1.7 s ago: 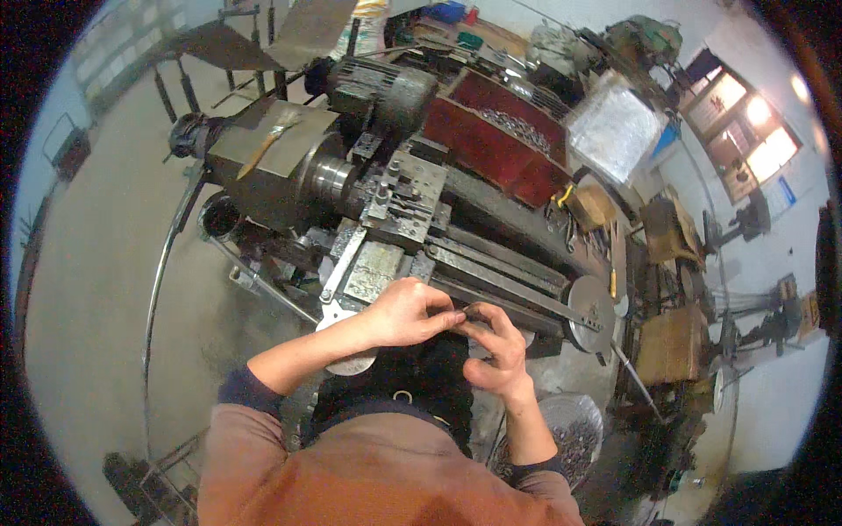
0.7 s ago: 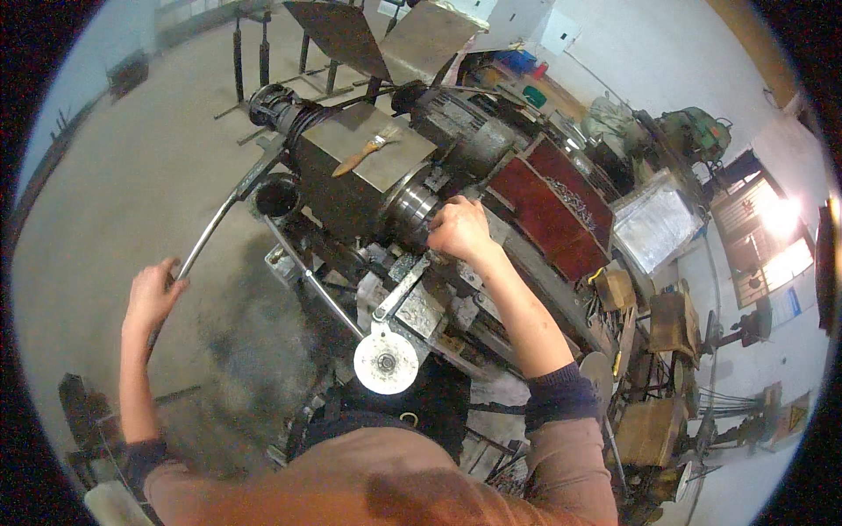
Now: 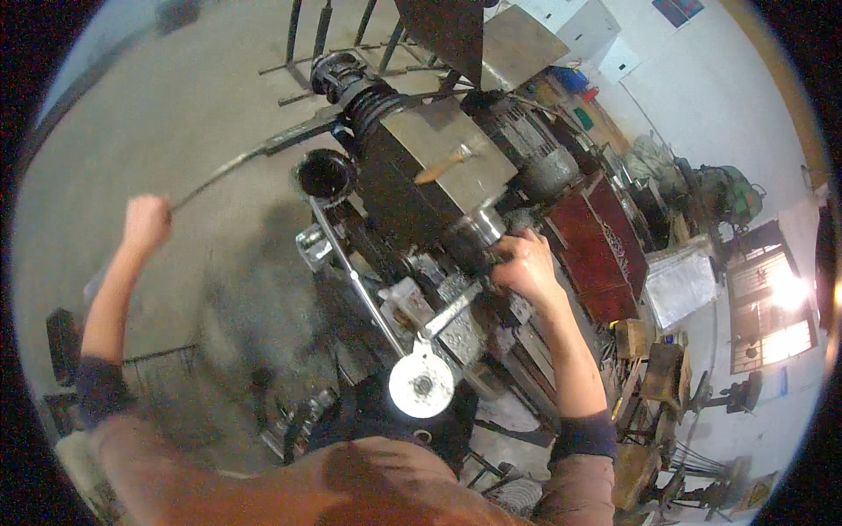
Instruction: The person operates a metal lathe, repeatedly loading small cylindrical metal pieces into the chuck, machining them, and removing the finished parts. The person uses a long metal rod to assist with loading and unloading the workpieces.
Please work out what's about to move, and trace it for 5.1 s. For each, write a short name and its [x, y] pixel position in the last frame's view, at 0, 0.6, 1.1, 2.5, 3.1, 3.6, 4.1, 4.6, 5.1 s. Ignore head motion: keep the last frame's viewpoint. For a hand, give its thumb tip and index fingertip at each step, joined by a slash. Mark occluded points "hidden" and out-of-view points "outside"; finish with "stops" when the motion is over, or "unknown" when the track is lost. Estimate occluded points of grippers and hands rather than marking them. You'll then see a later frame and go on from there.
long curved metal clamping lever: [214, 178] [207, 153] stops
chrome feed lever with pale disc: [372, 310] [372, 310] [372, 310] [383, 323] [380, 325] [347, 348] [361, 352] [351, 353] [350, 358]
metal feed lever with gray disc: [606, 466] [606, 466] [606, 466] [576, 463] [587, 464] [583, 463] [585, 462] [595, 460] [606, 463]
steel lathe tool carriage: [523, 278] [523, 278] [523, 278] [527, 278] [529, 281] [524, 292] [534, 295] [534, 300] [520, 291]
left hand: [164, 214]/[164, 211] [249, 173]/[250, 165] [293, 225]/[293, 221] [332, 206]/[325, 204] [289, 212]/[292, 218] [227, 273]/[225, 270] [231, 266]/[227, 263] [214, 269]/[207, 265] [315, 234]/[305, 228]
right hand: [496, 271]/[493, 249] [502, 269]/[498, 246] [588, 407]/[596, 393] [549, 500]/[553, 504] [578, 487]/[580, 492] [550, 504]/[551, 508] [550, 500]/[552, 506] [584, 485]/[592, 487] [535, 490]/[546, 488]

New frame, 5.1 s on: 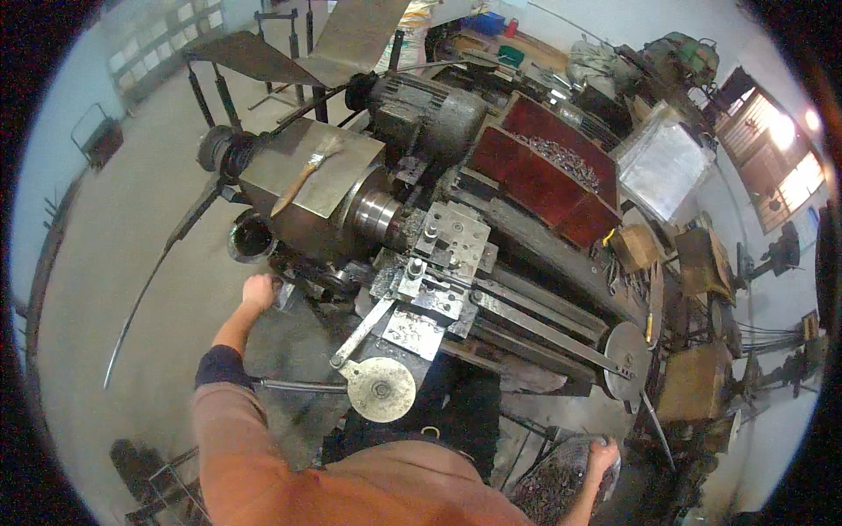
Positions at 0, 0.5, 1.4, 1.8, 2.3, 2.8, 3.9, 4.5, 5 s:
long curved metal clamping lever: [159, 262] [159, 262] [190, 301] [184, 312] [184, 312] [184, 312] [184, 312] [184, 312] [187, 302]
small cylindrical metal workpiece: hidden hidden [407, 222] [436, 323] [444, 355] [454, 355] [448, 346] [415, 251] [404, 230]
left hand: [279, 285]/[269, 284] [277, 295]/[269, 288] [199, 330]/[184, 333] [429, 315]/[422, 330] [432, 353]/[448, 355] [443, 356]/[454, 362] [451, 356]/[444, 355] [296, 291]/[292, 274] [189, 355]/[177, 348]
right hand: [596, 444]/[607, 437] [620, 385]/[625, 371] [416, 237]/[416, 227] [444, 366]/[443, 348] [457, 398]/[443, 373] [463, 397]/[453, 367] [457, 392]/[449, 366] [429, 266]/[419, 249] [410, 234]/[414, 230]

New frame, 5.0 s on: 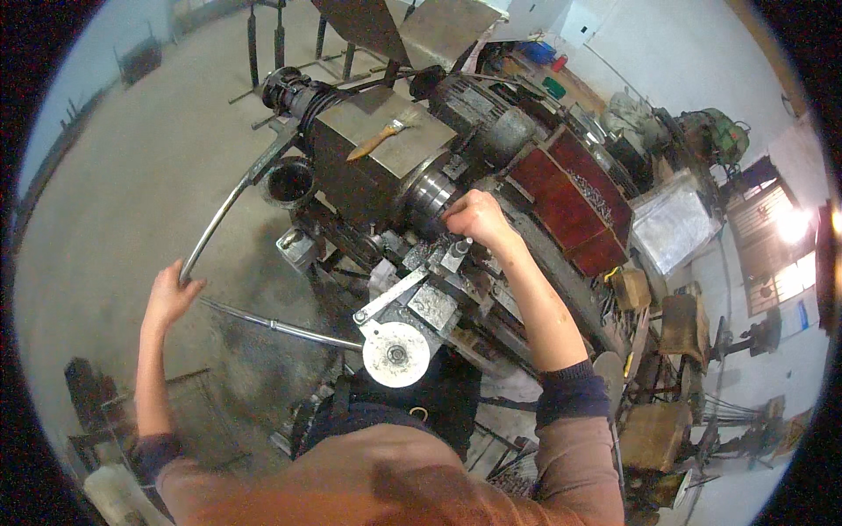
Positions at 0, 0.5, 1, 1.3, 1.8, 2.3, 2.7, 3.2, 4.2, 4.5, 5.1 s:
long curved metal clamping lever: [214, 224] [183, 181] [197, 192] [207, 180] [200, 180] stops
chrome feed lever with pale disc: [309, 334] [309, 334] [309, 334] [309, 334] [309, 334] [312, 337] [314, 335] [311, 331] [336, 295] [332, 294] [329, 292]
metal feed lever with gray disc: [614, 427] [614, 427] [614, 427] [614, 427] [614, 427] [610, 428] [597, 432] [596, 433] [598, 430] [597, 430] [610, 421]
steel lathe tool carriage: [484, 252] [484, 252] [484, 252] [484, 252] [484, 252] [478, 254] [478, 249] [477, 250] [479, 233] stops
left hand: [195, 280]/[183, 270] [141, 216]/[141, 216] [153, 242]/[151, 232] [181, 221]/[181, 211] [273, 237]/[274, 232] [224, 282]/[221, 279] [220, 269]/[219, 270] [222, 254]/[221, 253] [293, 205]/[294, 209] stops
right hand: [451, 220]/[454, 218] [458, 227]/[457, 215] [457, 223]/[455, 214] [478, 230]/[474, 211] [595, 403]/[597, 392] [607, 449]/[613, 449] [579, 469]/[588, 467] [574, 470]/[581, 470] [584, 465]/[588, 469] [579, 467]/[582, 472] [611, 442]/[619, 444]

